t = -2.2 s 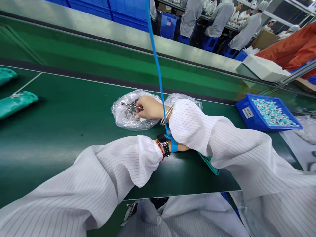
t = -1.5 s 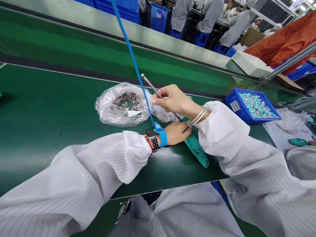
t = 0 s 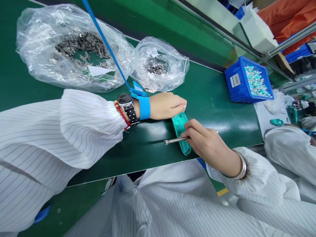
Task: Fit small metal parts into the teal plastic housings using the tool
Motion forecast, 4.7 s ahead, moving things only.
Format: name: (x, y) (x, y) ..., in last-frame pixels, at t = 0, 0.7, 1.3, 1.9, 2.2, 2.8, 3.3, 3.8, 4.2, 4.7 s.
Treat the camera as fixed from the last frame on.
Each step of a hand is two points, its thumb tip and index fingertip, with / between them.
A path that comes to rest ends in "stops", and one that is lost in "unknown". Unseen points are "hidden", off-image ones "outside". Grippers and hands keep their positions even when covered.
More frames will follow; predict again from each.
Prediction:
metal rod tool: (184, 138) (187, 134) (253, 124) (237, 120) (228, 114) (252, 135) (246, 123) (240, 120) (251, 127) hidden
right hand: (185, 136)/(183, 141) (181, 141)/(180, 137) outside/(267, 126) (274, 105)/(236, 124) (247, 107)/(228, 110) (256, 123)/(226, 122) (257, 120)/(241, 119) (237, 121)/(220, 125) (270, 127)/(258, 124) unknown

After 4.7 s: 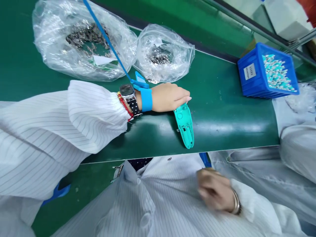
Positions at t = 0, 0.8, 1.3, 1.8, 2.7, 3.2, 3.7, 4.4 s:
metal rod tool: hidden hidden (217, 134) (213, 129) (273, 140) (259, 137) (261, 143) (308, 132)
teal plastic housing: (184, 124) (185, 119) (185, 117) (186, 117) (186, 117) (185, 118) (184, 118) (177, 115)
left hand: (190, 99)/(180, 107) (187, 94)/(178, 102) (186, 94)/(178, 100) (187, 94)/(178, 100) (188, 95)/(179, 101) (196, 96)/(185, 102) (192, 99)/(183, 105) (187, 89)/(177, 98)

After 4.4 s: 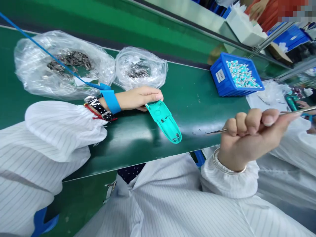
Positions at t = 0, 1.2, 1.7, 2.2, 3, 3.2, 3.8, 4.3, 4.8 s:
metal rod tool: (259, 121) hidden hidden (184, 112) hidden hidden (172, 82) (168, 116) (159, 116)
teal plastic housing: (164, 121) hidden hidden hidden (235, 102) (235, 102) hidden hidden hidden
teal plastic housing: hidden hidden hidden outside (140, 122) (145, 121) (151, 119) (156, 122) (155, 123)
left hand: (165, 97)/(160, 106) (164, 111)/(162, 112) unknown

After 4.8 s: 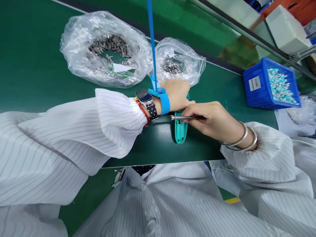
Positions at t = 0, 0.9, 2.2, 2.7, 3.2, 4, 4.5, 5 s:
metal rod tool: (190, 118) (234, 80) (217, 98) (198, 116) (198, 113) (204, 118) (204, 114) (204, 115)
teal plastic housing: (181, 123) (181, 122) (181, 122) (180, 122) (180, 123) (186, 120) (189, 118) (192, 121)
left hand: (193, 102)/(183, 95) (194, 101)/(184, 96) (194, 102)/(180, 99) (196, 100)/(181, 96) (193, 101)/(182, 98) (193, 94)/(185, 94) (191, 91)/(185, 94) (193, 97)/(185, 100)
right hand: (188, 118)/(185, 125) (205, 88)/(210, 87) (203, 100)/(205, 104) (184, 127)/(190, 125) (185, 123)/(189, 123) (196, 121)/(192, 114) (198, 117)/(198, 110) (199, 119)/(196, 113)

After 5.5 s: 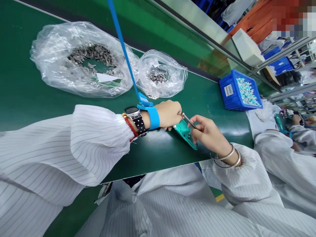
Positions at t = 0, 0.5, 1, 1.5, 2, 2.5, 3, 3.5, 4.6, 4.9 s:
metal rod tool: (195, 127) (199, 127) (199, 127) (199, 128) (201, 130) (201, 129) (201, 129) (232, 103) (191, 130) (189, 131)
teal plastic housing: (185, 132) (186, 129) (185, 128) (185, 130) (184, 129) (184, 129) (184, 129) (179, 129) (178, 130) (177, 131)
left hand: (181, 118)/(177, 126) (185, 114)/(177, 122) (183, 112)/(176, 118) (184, 113)/(177, 119) (178, 112)/(174, 118) (179, 112)/(174, 119) (179, 112)/(174, 118) (182, 109)/(171, 116) stops
right hand: (192, 133)/(189, 127) (191, 131)/(192, 125) (189, 130)/(193, 122) (191, 134)/(194, 125) (190, 133)/(194, 124) (186, 132)/(194, 125) (182, 129)/(195, 125) (225, 93)/(221, 107) (185, 132)/(183, 133) (183, 131)/(179, 134)

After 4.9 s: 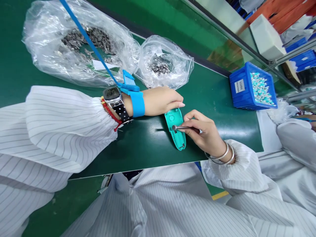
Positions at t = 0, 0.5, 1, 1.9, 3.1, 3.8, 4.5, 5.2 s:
metal rod tool: (188, 128) (245, 103) (225, 103) (182, 122) (227, 106) (221, 104) (215, 104) (201, 108)
teal plastic housing: (175, 128) (167, 127) (168, 130) (169, 130) (171, 129) stops
left hand: (183, 105)/(172, 112) (179, 100)/(166, 108) (178, 101)/(167, 108) (178, 100)/(171, 105) (179, 100)/(173, 104) (178, 98)/(172, 105) (177, 99)/(173, 104) (180, 100)/(174, 106)

